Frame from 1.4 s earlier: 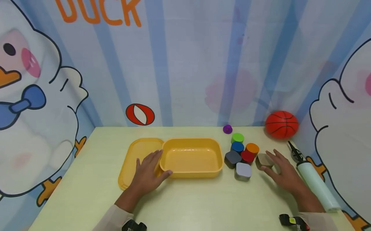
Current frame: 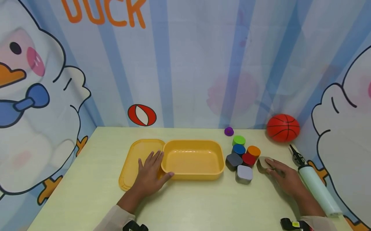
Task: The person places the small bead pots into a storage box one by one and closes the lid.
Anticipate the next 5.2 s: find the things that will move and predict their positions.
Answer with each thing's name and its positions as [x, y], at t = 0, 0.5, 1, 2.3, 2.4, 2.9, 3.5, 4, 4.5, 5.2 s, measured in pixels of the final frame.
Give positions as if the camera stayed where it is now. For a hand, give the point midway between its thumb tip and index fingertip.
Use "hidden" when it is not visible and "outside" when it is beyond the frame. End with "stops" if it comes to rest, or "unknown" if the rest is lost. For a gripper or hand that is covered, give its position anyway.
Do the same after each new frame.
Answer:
tan square bead pot: [264, 164] [264, 165] [265, 165] [254, 153] [251, 151] [238, 148] [222, 144] [210, 143] [200, 143] [186, 149]
right hand: [259, 160] [259, 161] [262, 160] [251, 151] [249, 150] [236, 147] [222, 144] [211, 143] [201, 143] [187, 147]

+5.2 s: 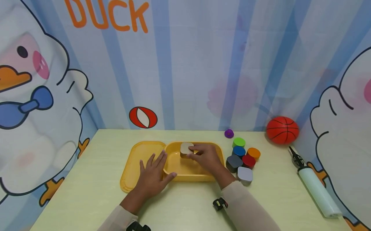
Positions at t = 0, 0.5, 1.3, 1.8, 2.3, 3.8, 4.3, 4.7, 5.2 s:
tan square bead pot: [187, 150] [179, 151] [176, 156] stops
right hand: [187, 148] [180, 149] [177, 153] [178, 152] [178, 151] [179, 151] [179, 152] [181, 150] [189, 149]

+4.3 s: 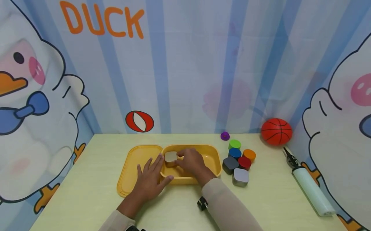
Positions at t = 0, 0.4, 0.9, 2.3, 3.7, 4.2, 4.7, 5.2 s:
right hand: [176, 155] [178, 153] [186, 151] [224, 158] [235, 172] [237, 173] stops

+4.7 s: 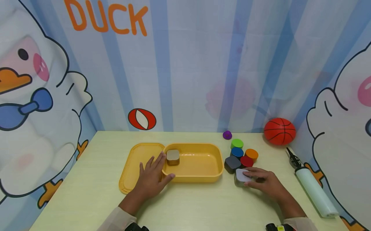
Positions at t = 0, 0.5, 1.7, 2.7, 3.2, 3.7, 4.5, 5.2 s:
pale lavender square bead pot: [243, 177] [245, 174] [224, 153] [195, 155] [189, 156] [183, 159] [179, 167] [178, 167]
right hand: [239, 173] [241, 171] [223, 152] [195, 152] [189, 154] [183, 158] [179, 164] [181, 164]

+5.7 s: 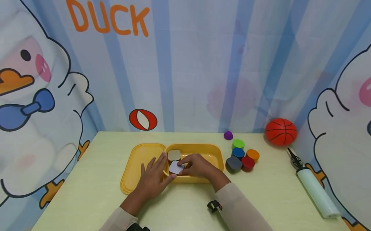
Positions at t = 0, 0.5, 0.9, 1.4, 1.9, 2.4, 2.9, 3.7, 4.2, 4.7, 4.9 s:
right hand: [178, 165] [180, 164] [180, 162] [178, 164] [177, 165] [177, 164] [185, 158] [205, 153] [219, 155] [228, 156] [229, 157]

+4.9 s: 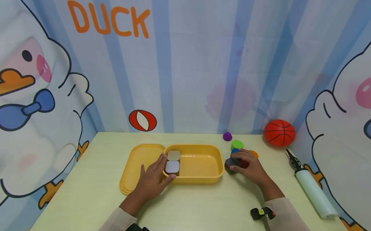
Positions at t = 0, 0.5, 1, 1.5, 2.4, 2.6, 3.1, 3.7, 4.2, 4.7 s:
dark gray square bead pot: [232, 166] [233, 166] [233, 166] [232, 166] [234, 160] [234, 158] [235, 152] [226, 146] [213, 146] [203, 149]
right hand: [228, 158] [227, 160] [227, 163] [229, 164] [230, 157] [231, 156] [232, 151] [223, 146] [212, 145] [203, 146]

